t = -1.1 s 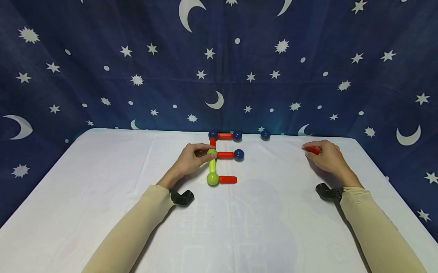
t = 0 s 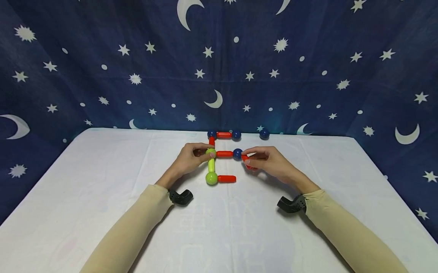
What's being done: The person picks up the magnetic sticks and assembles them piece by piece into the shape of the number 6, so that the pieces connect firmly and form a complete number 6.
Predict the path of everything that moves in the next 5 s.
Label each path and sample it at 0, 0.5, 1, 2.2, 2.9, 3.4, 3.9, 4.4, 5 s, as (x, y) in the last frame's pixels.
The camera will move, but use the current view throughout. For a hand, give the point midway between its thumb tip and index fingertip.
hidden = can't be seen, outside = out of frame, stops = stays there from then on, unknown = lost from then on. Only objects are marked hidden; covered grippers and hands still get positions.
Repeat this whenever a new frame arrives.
dark blue magnetic ball: (264, 134) (264, 134) (264, 134) (263, 135) (242, 173) (242, 177) stops
left hand: (216, 152) (215, 152) (215, 153) (215, 152) (215, 152) (215, 152) (214, 153) (213, 180) (214, 180)
right hand: (245, 159) (239, 162) (240, 162) (264, 133) (242, 174) (241, 180) (242, 180) (241, 180) (243, 152)

